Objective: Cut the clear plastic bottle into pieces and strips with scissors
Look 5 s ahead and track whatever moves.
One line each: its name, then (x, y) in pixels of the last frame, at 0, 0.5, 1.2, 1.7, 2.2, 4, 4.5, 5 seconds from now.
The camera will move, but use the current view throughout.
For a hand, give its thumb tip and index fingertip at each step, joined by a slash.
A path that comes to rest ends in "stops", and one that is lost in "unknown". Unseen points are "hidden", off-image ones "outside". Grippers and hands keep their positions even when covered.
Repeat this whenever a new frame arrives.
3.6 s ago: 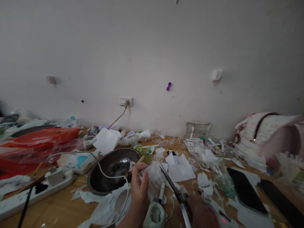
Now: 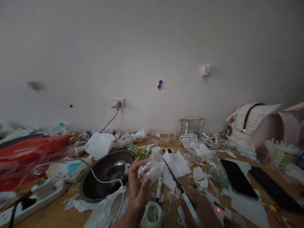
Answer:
clear plastic bottle section: (152, 170) (149, 168) (148, 175) (145, 174) (146, 177) (149, 171) (149, 171) (145, 173)
scissors with white and black handles: (181, 189) (179, 189) (177, 190) (175, 190) (176, 191) (177, 190) hidden hidden
left hand: (146, 176)/(142, 165) (137, 171)/(138, 163) (140, 173)/(137, 166) (132, 180)/(134, 170) (134, 181)/(136, 170) (144, 169)/(140, 166) (146, 169)/(143, 167) (139, 172)/(136, 166)
right hand: (180, 198)/(185, 212) (182, 210)/(183, 209) (181, 211)/(179, 207) (181, 219)/(178, 194) (178, 209)/(178, 198) (180, 210)/(183, 214) unknown

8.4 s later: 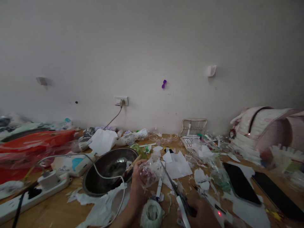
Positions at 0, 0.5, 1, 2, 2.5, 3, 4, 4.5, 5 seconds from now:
clear plastic bottle section: (151, 172) (152, 170) (151, 171) (151, 175) (154, 176) (153, 175) (151, 169) (150, 166) (151, 166)
scissors with white and black handles: (176, 191) (175, 188) (179, 186) (178, 189) (179, 188) (180, 187) (184, 184) (181, 189) (180, 188)
right hand: (178, 210)/(181, 216) (178, 207)/(179, 212) (181, 211)/(179, 198) (180, 203)/(182, 208) (181, 202)/(182, 207) (184, 210)/(183, 199) (185, 200)/(186, 206) (183, 215)/(181, 195) (184, 207)/(184, 208)

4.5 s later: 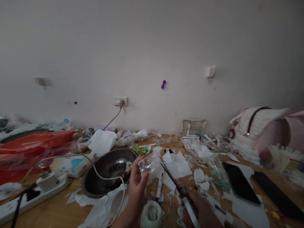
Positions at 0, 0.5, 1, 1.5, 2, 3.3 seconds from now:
left hand: (147, 170)/(143, 158) (147, 169)/(144, 158) (147, 168)/(144, 159) (145, 169)/(142, 158) (151, 175)/(145, 159) (139, 171)/(140, 159)
right hand: (183, 216)/(181, 196) (183, 208)/(184, 209) (182, 207)/(184, 214) (184, 217)/(184, 211) unknown

